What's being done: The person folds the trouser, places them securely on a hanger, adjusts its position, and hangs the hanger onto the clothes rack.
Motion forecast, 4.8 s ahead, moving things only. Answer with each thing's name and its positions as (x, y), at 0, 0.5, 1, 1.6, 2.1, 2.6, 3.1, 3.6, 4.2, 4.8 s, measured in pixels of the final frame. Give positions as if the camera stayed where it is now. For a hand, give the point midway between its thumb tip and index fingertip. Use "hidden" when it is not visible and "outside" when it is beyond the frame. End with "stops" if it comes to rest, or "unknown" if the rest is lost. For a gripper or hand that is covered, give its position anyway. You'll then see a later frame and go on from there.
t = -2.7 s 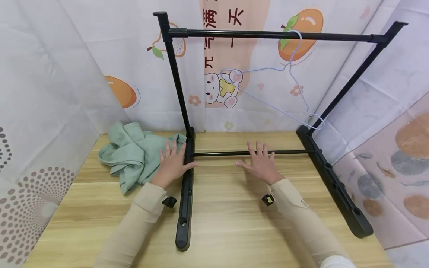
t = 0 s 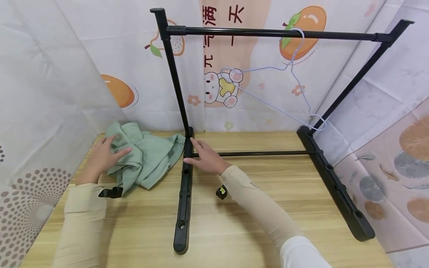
light green trousers: (142, 155) (142, 155) (142, 155) (143, 155) (143, 154) (141, 154) (139, 156) (138, 149) (144, 144) (160, 155)
left hand: (119, 141) (119, 144) (122, 147) (126, 150) (129, 155) (128, 156) (128, 156) (128, 144) (137, 139) (154, 151)
right hand: (185, 149) (174, 150) (168, 149) (158, 149) (158, 155) (157, 155) (145, 153) (149, 141) (156, 136) (177, 148)

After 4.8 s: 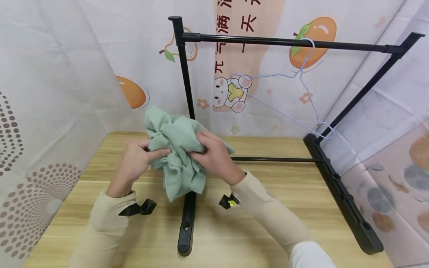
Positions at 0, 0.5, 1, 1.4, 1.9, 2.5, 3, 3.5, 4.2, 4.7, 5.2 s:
light green trousers: (179, 153) (201, 178) (204, 185) (204, 184) (205, 186) (205, 187) (205, 187) (211, 186) (219, 186) stops
left hand: (166, 150) (187, 180) (192, 188) (193, 188) (189, 185) (187, 186) (189, 184) (176, 179) (132, 172) (131, 184) (126, 174)
right hand: (188, 148) (208, 175) (216, 189) (217, 191) (227, 186) (232, 175) (234, 183) (253, 189) (311, 203) (320, 212) (320, 203)

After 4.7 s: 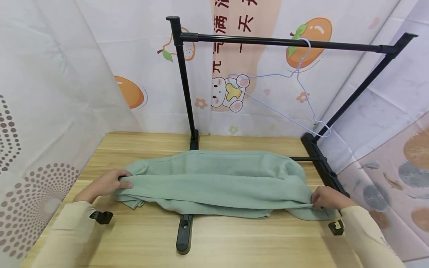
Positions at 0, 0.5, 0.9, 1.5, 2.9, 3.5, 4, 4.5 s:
light green trousers: (219, 184) (218, 184) (218, 184) (218, 184) (229, 187) stops
left hand: (129, 184) (124, 174) (117, 167) (121, 168) (101, 159) (106, 158) (107, 170) unknown
right hand: (317, 209) (317, 201) (313, 182) (302, 174) (342, 174) (338, 180) (341, 187) (352, 166)

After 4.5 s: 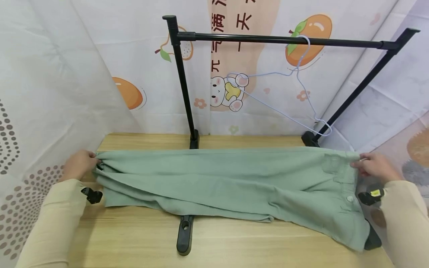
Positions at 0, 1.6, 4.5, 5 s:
right hand: (354, 165) (336, 172) unknown

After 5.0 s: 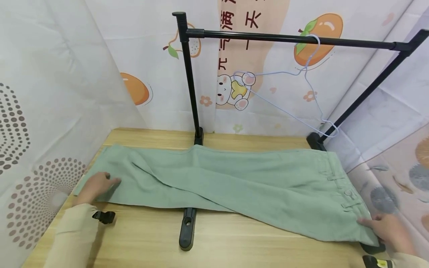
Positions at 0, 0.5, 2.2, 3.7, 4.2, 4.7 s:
left hand: (110, 178) (132, 163) (127, 166) (85, 147) (93, 140) (100, 147)

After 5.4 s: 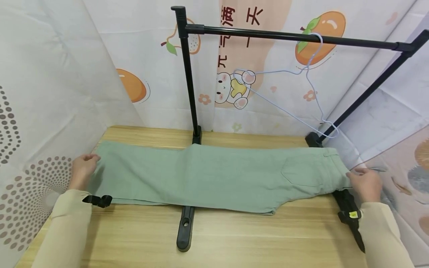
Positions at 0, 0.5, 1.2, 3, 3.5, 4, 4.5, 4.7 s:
left hand: (92, 156) (85, 168) (70, 182) (58, 187) (69, 189) (82, 172) (91, 159) (90, 159)
right hand: (354, 172) (359, 178) (353, 183) (351, 184) (357, 187) (299, 160) (260, 149) (252, 151)

